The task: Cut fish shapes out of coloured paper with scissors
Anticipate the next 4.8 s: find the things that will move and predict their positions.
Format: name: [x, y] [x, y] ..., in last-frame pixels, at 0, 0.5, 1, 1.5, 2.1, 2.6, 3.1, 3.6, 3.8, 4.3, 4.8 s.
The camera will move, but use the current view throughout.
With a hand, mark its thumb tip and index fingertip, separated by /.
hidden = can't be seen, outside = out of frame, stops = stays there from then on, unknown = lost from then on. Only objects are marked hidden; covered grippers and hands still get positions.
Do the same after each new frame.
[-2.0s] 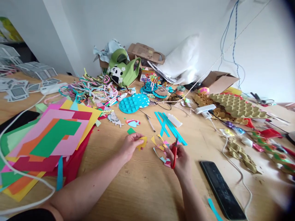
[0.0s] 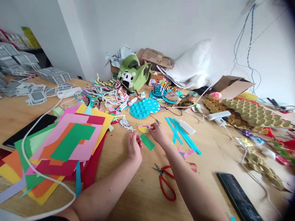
red-handled scissors: [166, 181] [166, 181] [166, 181] [166, 181] [168, 181] [171, 174] [174, 156] [172, 161] [172, 159] [171, 161] [166, 165]
small green paper rectangle: [147, 142] [148, 140] [149, 145] [155, 149] [170, 151] [175, 146] [178, 145] [175, 140] [177, 142] [172, 139] [172, 139]
left hand: [137, 132]/[137, 137] [138, 130]/[136, 135] [138, 130]/[136, 133] [152, 137]/[148, 133] [157, 149]/[157, 142] [159, 145]/[154, 138] [161, 145]/[156, 145] [160, 144]/[156, 146] [162, 145]/[157, 147] [160, 145]/[156, 146] [160, 143]/[155, 145]
right hand: [150, 129]/[150, 128] [148, 144]/[151, 142] [148, 148]/[151, 144] [154, 150]/[153, 148] [168, 168]/[171, 168] [171, 171]/[172, 176] [162, 152]/[165, 154] [165, 151]/[161, 162] [163, 151]/[163, 159] [164, 152]/[161, 163] [158, 156]/[158, 166]

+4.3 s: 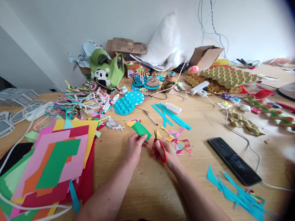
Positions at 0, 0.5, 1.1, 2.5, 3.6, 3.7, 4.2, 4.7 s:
red-handled scissors: [160, 148] [157, 153] stops
right hand: [153, 141]/[155, 151] [149, 146]/[153, 156] [149, 147]/[153, 155] [149, 147]/[154, 155] [148, 147]/[155, 156] [149, 147]/[155, 155] [150, 147]/[155, 156] [151, 147]/[154, 155]

